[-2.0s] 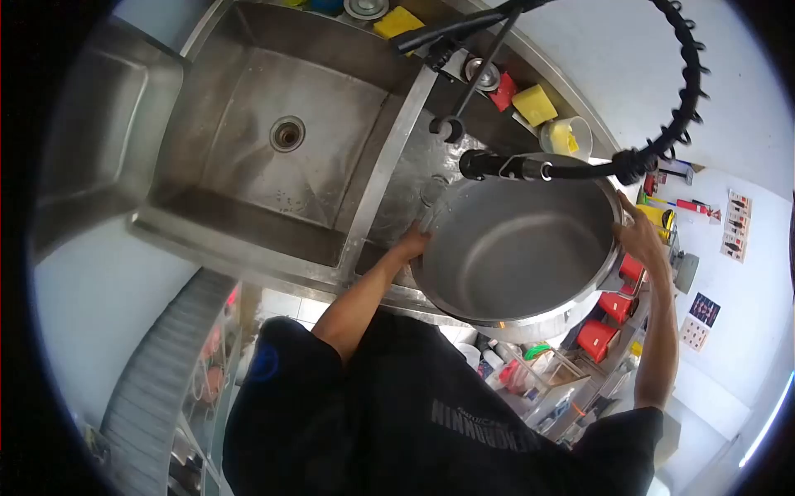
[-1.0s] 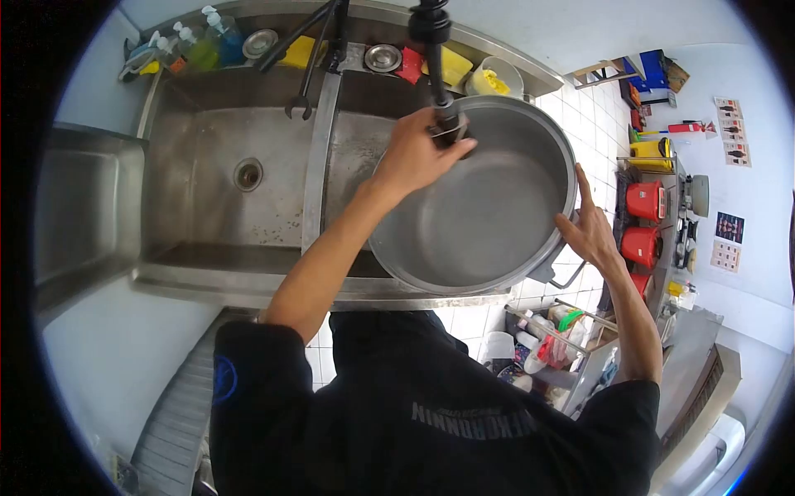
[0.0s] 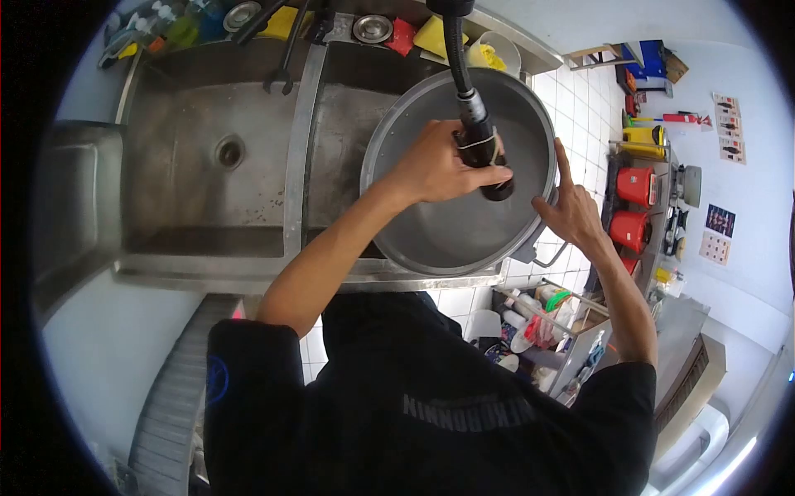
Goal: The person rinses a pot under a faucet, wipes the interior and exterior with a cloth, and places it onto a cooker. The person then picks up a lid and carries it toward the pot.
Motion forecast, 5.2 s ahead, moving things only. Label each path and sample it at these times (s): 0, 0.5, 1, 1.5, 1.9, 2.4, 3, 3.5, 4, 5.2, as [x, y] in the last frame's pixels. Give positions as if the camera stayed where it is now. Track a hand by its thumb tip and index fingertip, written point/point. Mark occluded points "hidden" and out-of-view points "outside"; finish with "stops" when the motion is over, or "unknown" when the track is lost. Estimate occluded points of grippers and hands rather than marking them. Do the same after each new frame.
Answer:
large metal pot: [462, 186] [466, 176] [467, 174] [466, 173] [464, 177] [457, 175] [457, 177] [456, 170] [453, 172] [446, 192]
black faucet spray head: [482, 149] [414, 143] [394, 103] [462, 81] [473, 103] [485, 100] [447, 125] [412, 91] [372, 89] [372, 89]
left hand: [505, 174]/[493, 156] [429, 166]/[418, 148] [406, 124]/[393, 111] [478, 91]/[469, 73] [495, 125]/[483, 101] [503, 123]/[489, 102] [456, 160]/[443, 138] [423, 119]/[407, 101] [424, 237]/[411, 195] [477, 318]/[476, 306]
right hand: [540, 201]/[566, 139] [540, 206]/[561, 143] [538, 208]/[561, 147] [533, 208]/[556, 147] [534, 209]/[559, 147] [532, 209]/[557, 146] [530, 211]/[555, 146] [530, 210]/[556, 147] [537, 203]/[561, 140] [527, 230]/[568, 134]

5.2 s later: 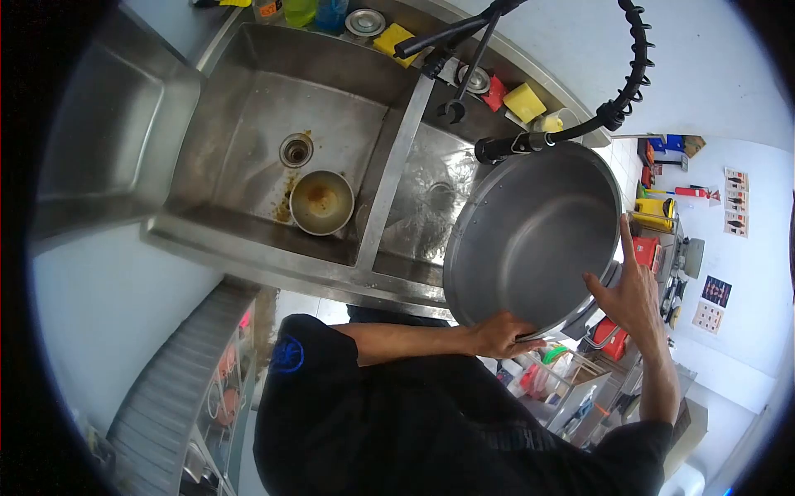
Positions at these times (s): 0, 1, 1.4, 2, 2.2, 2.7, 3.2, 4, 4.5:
large metal pot: [534, 241] [535, 251] [538, 254] [576, 259] [574, 248] [553, 233] [554, 238] [571, 254] [570, 256]
left hand: [536, 345]/[533, 336] [532, 365]/[537, 350] [528, 364]/[530, 351] [503, 334]/[492, 322] [501, 330]/[498, 323] [492, 327]/[487, 321] [490, 334]/[486, 327] [500, 341]/[501, 327] [497, 337]/[500, 328]
right hand: [594, 278]/[633, 215] [592, 302]/[638, 232] [590, 309]/[641, 247] [576, 315]/[621, 263] [561, 316]/[606, 262] [567, 335]/[593, 273] [567, 347]/[576, 306] [570, 355]/[584, 320] [581, 331]/[598, 302]

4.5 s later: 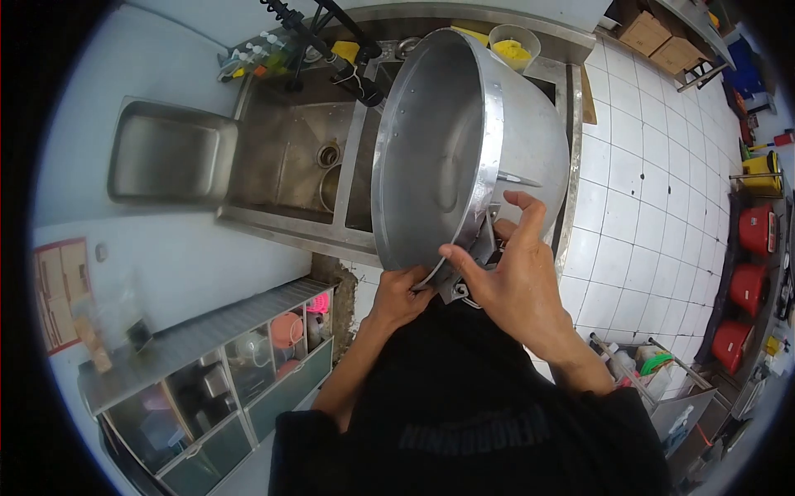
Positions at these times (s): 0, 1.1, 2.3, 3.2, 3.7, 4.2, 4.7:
large metal pot: [467, 155] [440, 165] [437, 177] [479, 215] [480, 196] [492, 186] [504, 189]
left hand: [427, 283]/[429, 271] [458, 278]/[450, 267] [394, 179]/[410, 164] [449, 265]/[450, 253] [451, 267]/[448, 247] [451, 254]/[463, 201] [455, 246]/[456, 199]
right hand: [456, 248]/[510, 206] [484, 200]/[529, 196] [466, 196]/[480, 228] [382, 217]/[445, 199] [370, 204]/[443, 149] [380, 203]/[417, 193] [458, 247]/[491, 227]

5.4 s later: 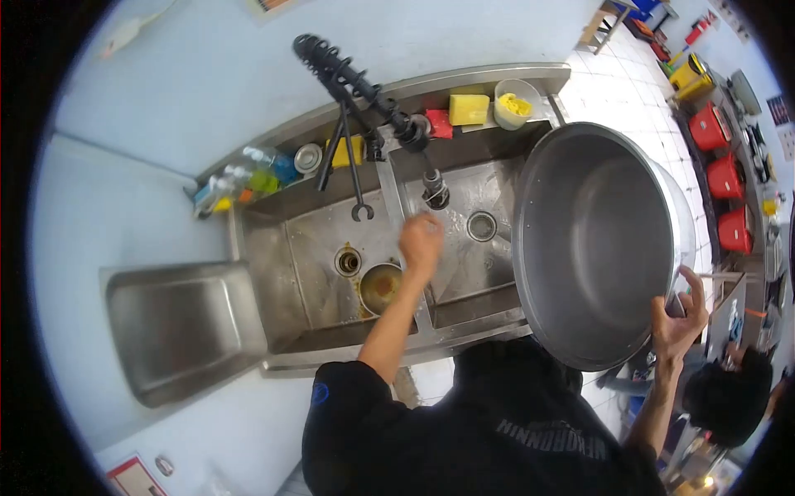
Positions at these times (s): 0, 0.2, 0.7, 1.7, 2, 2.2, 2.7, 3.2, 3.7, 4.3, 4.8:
large metal pot: [599, 246] [623, 250] [644, 260] [590, 228] [549, 199] [562, 209] [660, 220] [679, 158] [648, 73] outside outside
left hand: [435, 221]/[432, 220] [387, 171]/[383, 162] [376, 163]/[377, 154] [519, 246]/[510, 245] [485, 246]/[473, 224] [519, 240]/[500, 232] [632, 188]/[620, 175] [645, 110]/[638, 105] [620, 27]/[613, 20] outside outside
right hand: [666, 295]/[684, 263] [665, 300]/[683, 268] [660, 303]/[678, 270] [658, 310]/[672, 287] [657, 307]/[664, 286] [711, 307]/[717, 280] [736, 247]/[735, 233] [727, 185]/[720, 189] [696, 103]/[693, 105] outside outside

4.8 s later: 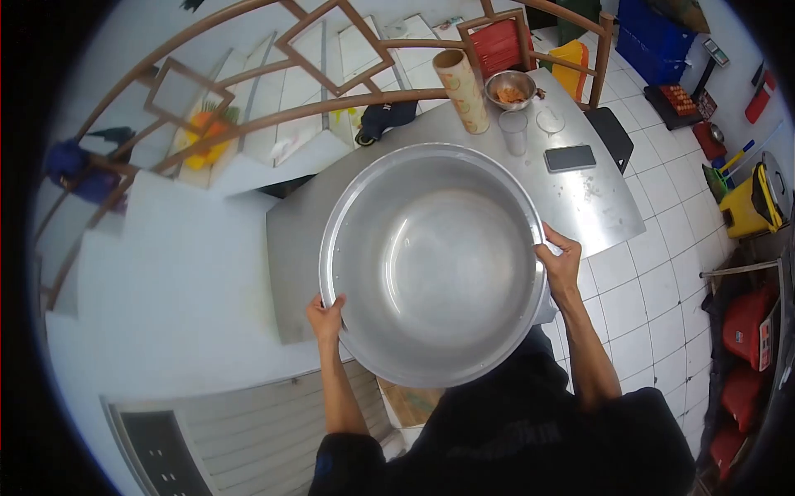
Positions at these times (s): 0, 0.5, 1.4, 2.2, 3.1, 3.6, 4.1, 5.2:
large metal pot: [434, 265] [432, 267] [444, 283] [451, 256] [449, 239] [439, 243] [439, 243] hidden
left hand: [340, 296]/[335, 296] [347, 283]/[343, 285] [358, 255]/[330, 249] [481, 170]/[439, 129] [544, 271]/[547, 259] [357, 294]/[342, 286] [340, 225]/[337, 223] [575, 355]/[578, 350]
right hand: [537, 244]/[538, 220] [534, 234]/[533, 208] [552, 280]/[555, 253] [549, 267]/[555, 243] [576, 208]/[544, 212] [592, 220]/[577, 227] [617, 344]/[615, 349] [510, 469]/[498, 464]

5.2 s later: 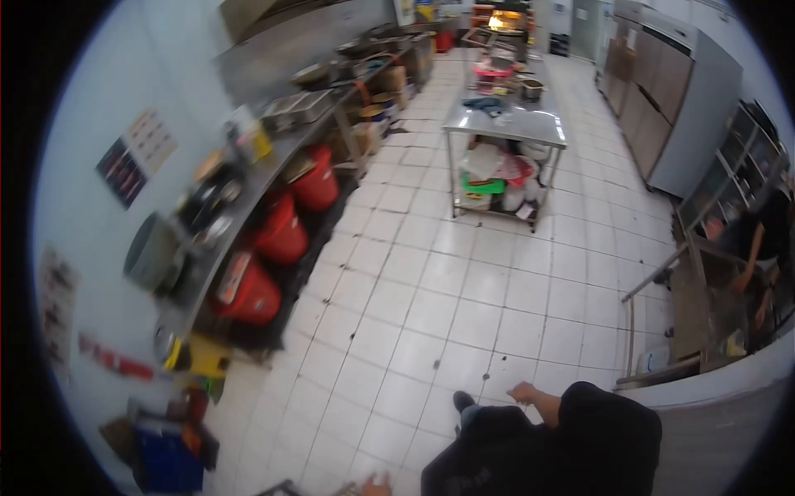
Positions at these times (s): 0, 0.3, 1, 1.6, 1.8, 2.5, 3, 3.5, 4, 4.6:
blue cloth: [486, 107] [486, 107] [486, 107] [479, 99] [481, 82] [486, 68] [524, 89] [563, 153] [569, 171] [503, 261]
left hand: [378, 475]/[374, 474] [425, 416]/[425, 419] [368, 217]/[366, 221] [419, 185]/[410, 187] [435, 135]/[430, 130] [472, 40]/[476, 39] [477, 53]/[482, 49] [530, 116]/[522, 117] [517, 146]/[512, 140] [481, 234]/[484, 237]
right hand: [503, 392]/[513, 400] [510, 336]/[514, 341] [480, 146]/[483, 139] [487, 100]/[486, 100] [484, 72]/[482, 73] [499, 65]/[500, 61] [572, 73]/[575, 74] [615, 147]/[608, 151] [631, 192]/[637, 193] [552, 246]/[511, 240]

